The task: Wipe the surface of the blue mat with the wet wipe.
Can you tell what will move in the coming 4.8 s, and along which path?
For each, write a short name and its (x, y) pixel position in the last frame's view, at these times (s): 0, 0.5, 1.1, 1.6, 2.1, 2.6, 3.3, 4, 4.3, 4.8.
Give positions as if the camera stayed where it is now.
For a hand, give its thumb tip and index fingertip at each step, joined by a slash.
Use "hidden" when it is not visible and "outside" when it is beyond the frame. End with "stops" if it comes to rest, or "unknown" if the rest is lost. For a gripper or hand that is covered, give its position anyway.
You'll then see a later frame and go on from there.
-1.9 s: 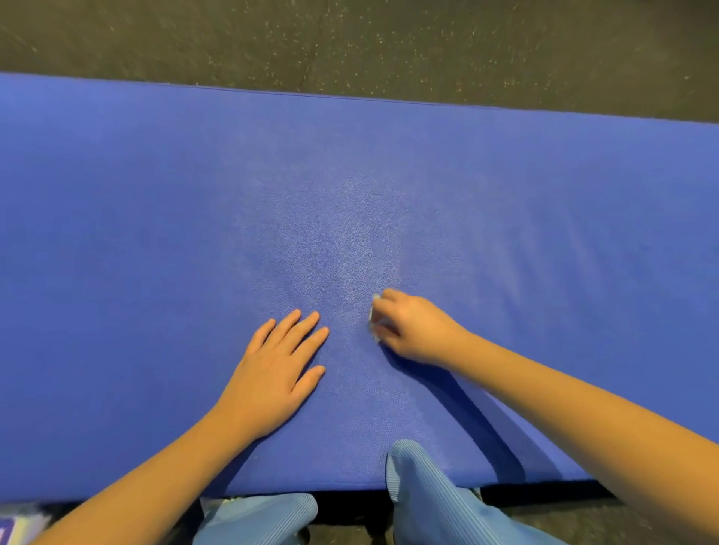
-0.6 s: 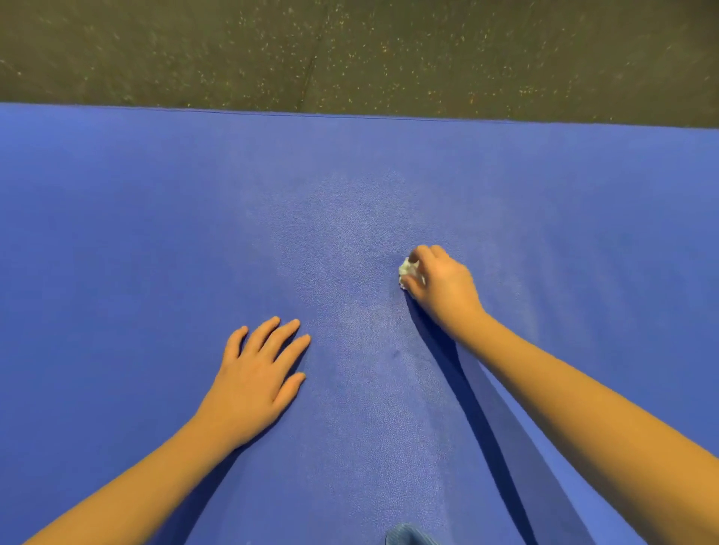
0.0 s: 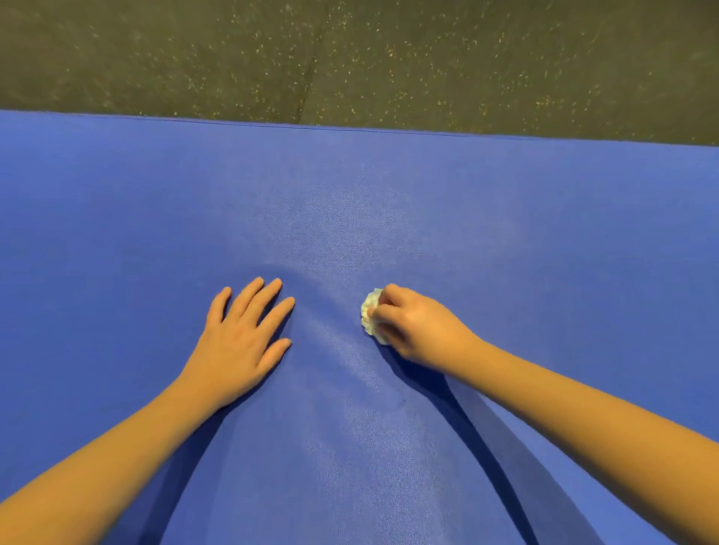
crumpled white wet wipe: (371, 315) (372, 252) (354, 177) (304, 156) (314, 151) (291, 248) (324, 325) (339, 395) (342, 401) outside
left hand: (287, 331)/(280, 305) (284, 284)/(282, 259) (258, 248)/(256, 223) (255, 247)/(256, 224) (250, 245)/(253, 225) (235, 286)/(232, 261) (256, 358)/(238, 321) (238, 434)/(231, 370) (225, 472)/(228, 396) outside/(213, 467)
right hand: (377, 326)/(382, 330) (384, 256)/(383, 260) (369, 189)/(364, 193) (322, 163)/(318, 167) (327, 155)/(330, 162) (311, 260)/(312, 264) (336, 336)/(343, 341) (352, 410)/(355, 422) (349, 405)/(358, 417) outside

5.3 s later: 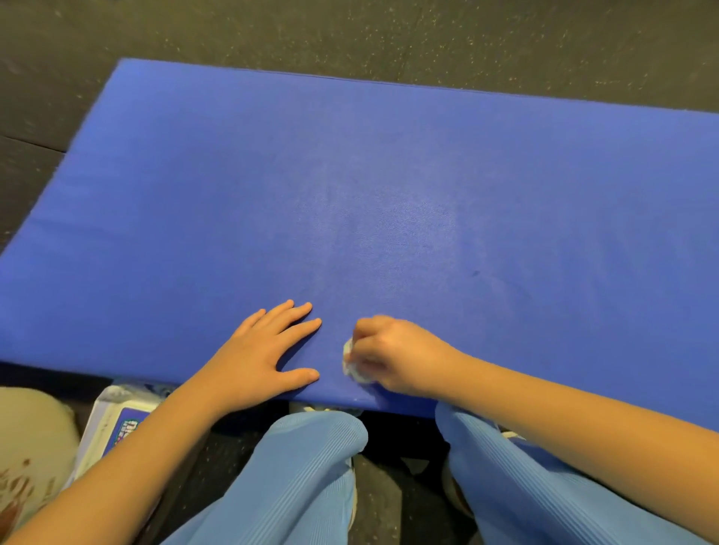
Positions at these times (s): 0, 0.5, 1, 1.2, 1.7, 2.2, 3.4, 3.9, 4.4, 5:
crumpled white wet wipe: (353, 362) (379, 358) (467, 320) (530, 337) (470, 375) (420, 371) (399, 301) (404, 269) (398, 247) (399, 257)
blue padded gym mat: (404, 239) (404, 239) (433, 220) (463, 227) (376, 271) stops
left hand: (314, 373)/(322, 312) (279, 397)/(295, 330) (331, 355)/(357, 301) (393, 378)/(405, 326) (398, 398)/(404, 339) (343, 325)/(338, 289) (340, 292)/(329, 269) (341, 296)/(335, 269) (340, 295)/(333, 274) (297, 273)/(294, 252)
right hand: (362, 367)/(353, 372) (399, 438)/(393, 379) (498, 376)/(477, 352) (563, 395)/(546, 371) (471, 383)/(464, 385) (427, 384)/(424, 383) (400, 302)/(407, 300) (410, 275)/(420, 275) (410, 253)/(414, 255) (408, 254)/(416, 256)

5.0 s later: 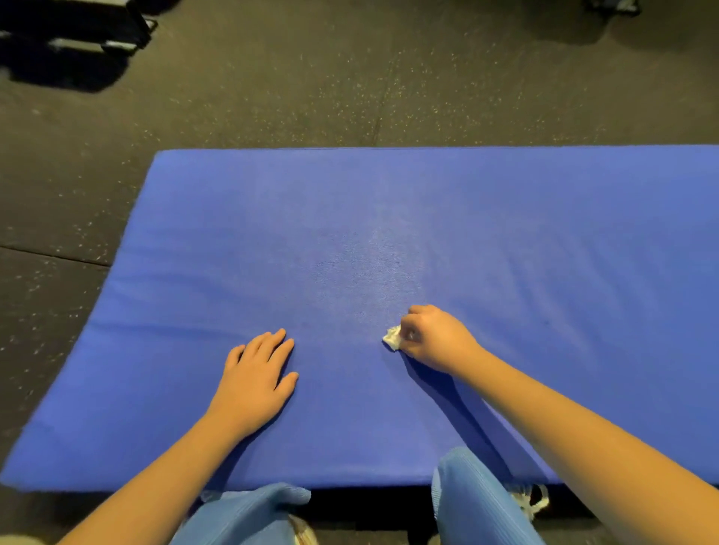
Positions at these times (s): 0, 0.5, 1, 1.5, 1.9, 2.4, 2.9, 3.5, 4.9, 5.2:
crumpled white wet wipe: (393, 337) (368, 300) (374, 238) (375, 188) (365, 162) (325, 170) (312, 180) (317, 212) (334, 313) (319, 356)
left hand: (294, 372)/(288, 341) (295, 338)/(287, 321) (301, 290)/(290, 276) (304, 273)/(292, 271) (296, 257)/(282, 246) (293, 261)/(284, 248) (287, 278)/(283, 246) (281, 306)/(271, 280) (266, 346)/(266, 315) (264, 360)/(264, 331)
right hand: (402, 334)/(410, 335) (374, 301)/(385, 303) (384, 246)/(388, 249) (380, 192)/(389, 199) (371, 160)/(379, 170) (329, 170)/(339, 173) (319, 186)/(321, 188) (332, 230)/(329, 226) (340, 323)/(346, 325) (324, 360)/(329, 361)

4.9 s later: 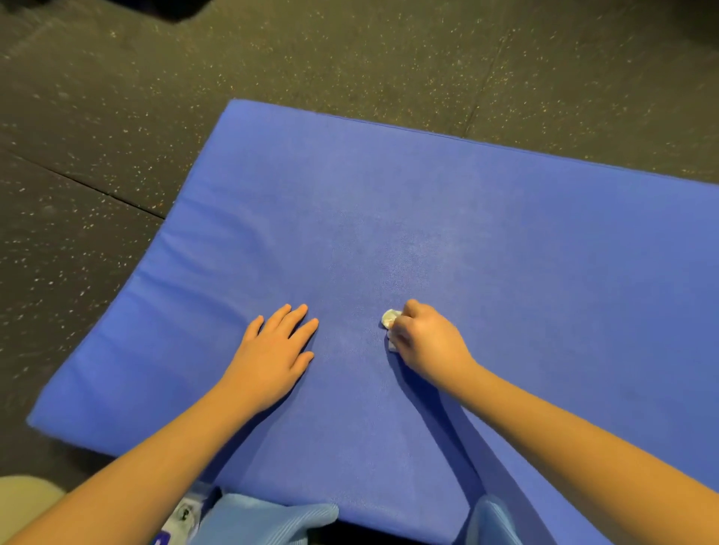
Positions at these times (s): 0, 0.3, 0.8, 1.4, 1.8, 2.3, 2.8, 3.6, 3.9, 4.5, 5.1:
crumpled white wet wipe: (391, 325) (369, 371) (368, 402) (341, 483) (363, 452) (505, 475) (547, 523) (453, 456) (444, 420) (395, 418) (393, 393)
blue padded gym mat: (427, 309) (427, 309) (427, 309) (427, 309) (447, 294) (513, 302) (548, 330) (495, 324) stops
left hand: (312, 345)/(316, 309) (308, 360)/(311, 326) (289, 408)/(302, 360) (209, 505)/(247, 392) (215, 455)/(241, 382) (331, 469)/(341, 400) (396, 514)/(386, 430) (364, 427)/(359, 384) (364, 427)/(361, 385) (362, 419)/(364, 383) (351, 399)/(351, 366)
right hand: (396, 337)/(402, 341) (373, 377)/(378, 379) (370, 416)/(374, 424) (343, 506)/(361, 494) (401, 485)/(373, 465) (541, 528)/(521, 504) outside/(545, 524) (457, 475)/(447, 459) (444, 440)/(438, 428) (398, 437)/(395, 428) (398, 406)/(395, 403)

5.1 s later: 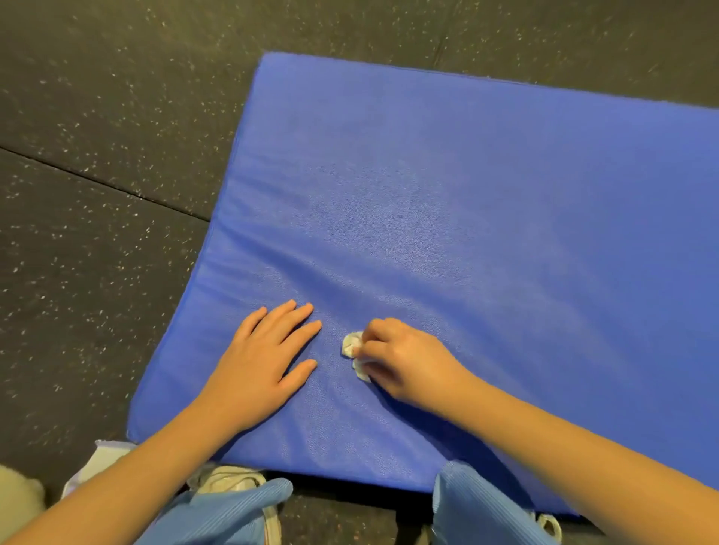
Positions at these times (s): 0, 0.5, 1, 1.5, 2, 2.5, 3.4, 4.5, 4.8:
crumpled white wet wipe: (355, 351) (373, 262) (388, 220) (374, 199) (369, 202) (396, 136) (376, 98) (340, 86) (362, 35)
blue padded gym mat: (461, 272) (461, 272) (461, 272) (461, 272) (461, 272) (461, 272) (461, 272) (395, 193) (412, 146)
left hand: (312, 360)/(314, 328) (311, 347)/(309, 317) (323, 292)/(318, 256) (318, 303)/(323, 248) (339, 193)/(328, 180) (331, 196)/(329, 179) (326, 195)/(319, 178) (271, 124)/(246, 112) (254, 87)/(237, 62)
right hand: (359, 363)/(358, 360) (377, 269)/(377, 266) (392, 226)/(393, 224) (384, 211)/(387, 211) (371, 198)/(373, 205) (400, 135)/(405, 139) (387, 109)/(386, 117) (345, 84)/(352, 89) (365, 38)/(369, 44)

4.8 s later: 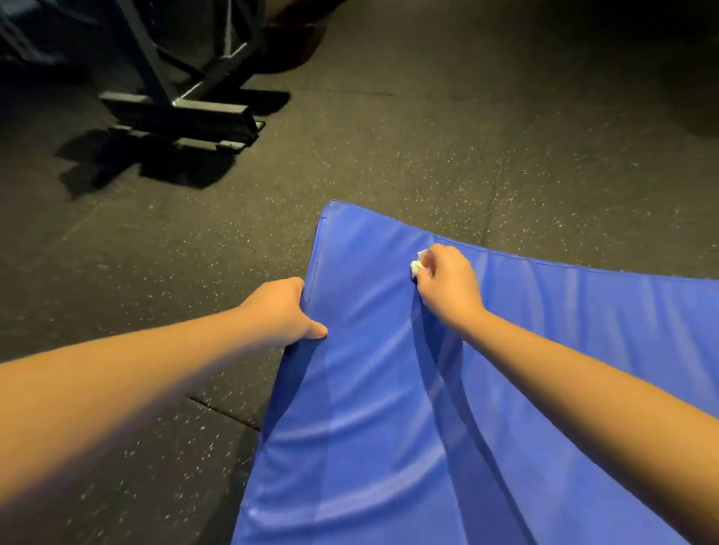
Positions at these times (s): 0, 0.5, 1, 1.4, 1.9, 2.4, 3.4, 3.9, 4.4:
crumpled white wet wipe: (418, 265) (446, 240) (361, 233) (317, 232) (399, 225) (385, 309) (321, 358) (386, 361) (331, 423)
blue padded gym mat: (489, 399) (498, 398) (487, 398) (484, 402) (489, 399) (487, 406) (476, 416) (479, 433) (469, 435)
left hand: (324, 330)/(310, 306) (326, 299)/(325, 301) (319, 309)/(307, 318) (320, 317)/(305, 326) (325, 311)/(321, 313) (314, 338)/(319, 315) (292, 370)/(310, 351) (287, 396)/(297, 369) (295, 482)/(284, 421)
right hand: (421, 265)/(425, 273) (447, 241)/(441, 248) (358, 230)/(356, 238) (324, 247)/(321, 250) (398, 235)/(395, 235) (395, 317)/(389, 320) (334, 368)/(334, 373) (392, 363)/(389, 369) (341, 431)/(335, 429)

